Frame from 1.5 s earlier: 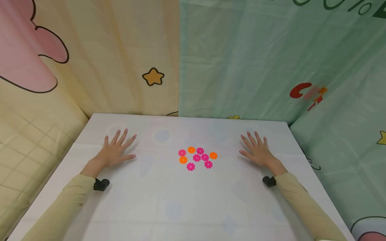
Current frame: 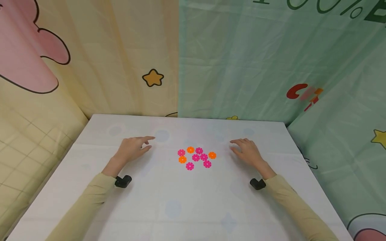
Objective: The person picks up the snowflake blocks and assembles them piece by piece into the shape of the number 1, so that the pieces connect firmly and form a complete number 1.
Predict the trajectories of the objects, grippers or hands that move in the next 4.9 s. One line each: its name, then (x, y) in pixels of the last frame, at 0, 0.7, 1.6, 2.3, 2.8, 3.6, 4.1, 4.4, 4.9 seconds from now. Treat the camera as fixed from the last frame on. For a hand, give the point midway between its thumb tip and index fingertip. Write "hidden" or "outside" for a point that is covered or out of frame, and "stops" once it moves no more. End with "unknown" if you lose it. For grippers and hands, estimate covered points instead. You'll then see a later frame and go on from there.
orange snowflake block: (182, 159) (182, 159) (182, 159) (182, 159) (183, 159) (183, 156) (185, 149) (187, 147) (189, 145)
orange snowflake block: (212, 155) (212, 155) (212, 155) (212, 155) (212, 155) (211, 152) (206, 147) (205, 145) (203, 143)
left hand: (150, 143) (167, 151) (180, 156) (182, 159) (183, 160) (183, 156) (184, 149) (186, 148) (188, 145)
right hand: (230, 146) (219, 148) (211, 151) (211, 156) (212, 156) (210, 151) (206, 147) (205, 145) (203, 143)

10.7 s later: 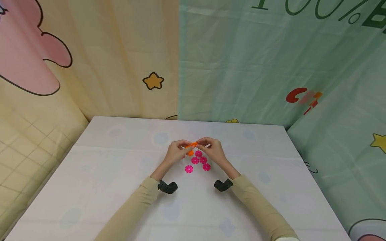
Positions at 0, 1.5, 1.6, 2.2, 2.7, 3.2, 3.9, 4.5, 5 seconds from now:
orange snowflake block: (189, 146) (182, 148) (182, 148) (181, 146) (181, 147) (181, 146) (183, 147) stops
orange snowflake block: (194, 144) (187, 146) (187, 146) (186, 145) (186, 145) (186, 144) (188, 145) (191, 145) (193, 145)
pink snowflake block: (206, 167) (206, 167) (206, 167) (208, 166) (209, 166) (209, 161) (204, 148) (202, 142) (198, 140)
left hand: (191, 146) (184, 149) (185, 149) (184, 147) (184, 148) (184, 147) (186, 149) (189, 149) (190, 149)
right hand: (195, 145) (203, 165) (203, 165) (204, 165) (206, 166) (207, 162) (202, 147) (200, 140) (198, 138)

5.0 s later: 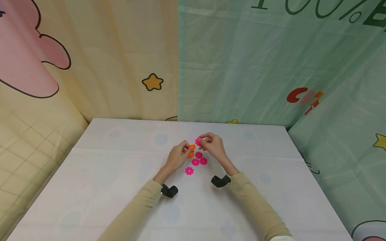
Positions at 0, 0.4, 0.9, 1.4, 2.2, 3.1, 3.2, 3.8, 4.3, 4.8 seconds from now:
orange snowflake block: (186, 149) (187, 149) (186, 150) (185, 150) (184, 148) (186, 149) (185, 149) (179, 149) (175, 149) (176, 151)
orange snowflake block: (193, 147) (193, 146) (192, 147) (191, 146) (190, 144) (191, 146) (190, 145) (182, 146) (179, 147) (179, 149)
pink snowflake block: (198, 141) (197, 142) (196, 143) (195, 144) (195, 142) (195, 142) (194, 142) (186, 143) (182, 144) (183, 145)
left hand: (190, 150) (191, 150) (191, 150) (191, 149) (190, 147) (192, 145) (191, 145) (185, 146) (180, 147) (181, 149)
right hand: (198, 139) (196, 139) (195, 141) (195, 142) (195, 138) (196, 139) (196, 139) (197, 148) (190, 163) (186, 170)

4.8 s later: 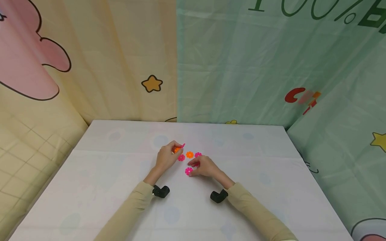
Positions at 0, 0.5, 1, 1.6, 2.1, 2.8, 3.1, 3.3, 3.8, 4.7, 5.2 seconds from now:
pink snowflake block: (182, 146) (182, 147) (184, 148) (186, 148) (189, 149) (190, 148) (189, 147) (189, 147) (190, 146) (188, 145) (186, 147)
pink snowflake block: (189, 171) (189, 170) (194, 158) (199, 145) (196, 143) (194, 144) (194, 144) (194, 144) (194, 143) (192, 143) (190, 144)
left hand: (180, 149) (181, 150) (182, 151) (185, 151) (187, 152) (189, 152) (189, 151) (189, 150) (189, 148) stops
right hand: (186, 171) (188, 170) (191, 159) (197, 144) (196, 141) stops

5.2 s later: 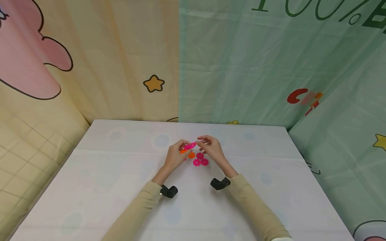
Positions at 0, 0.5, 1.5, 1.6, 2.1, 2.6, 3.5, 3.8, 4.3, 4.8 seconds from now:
pink snowflake block: (205, 162) (205, 162) (204, 161) (204, 161) (205, 160) (205, 152) (199, 143) stops
right hand: (196, 141) (203, 148) (202, 161) (202, 162) (203, 158) (204, 151) (198, 141) stops

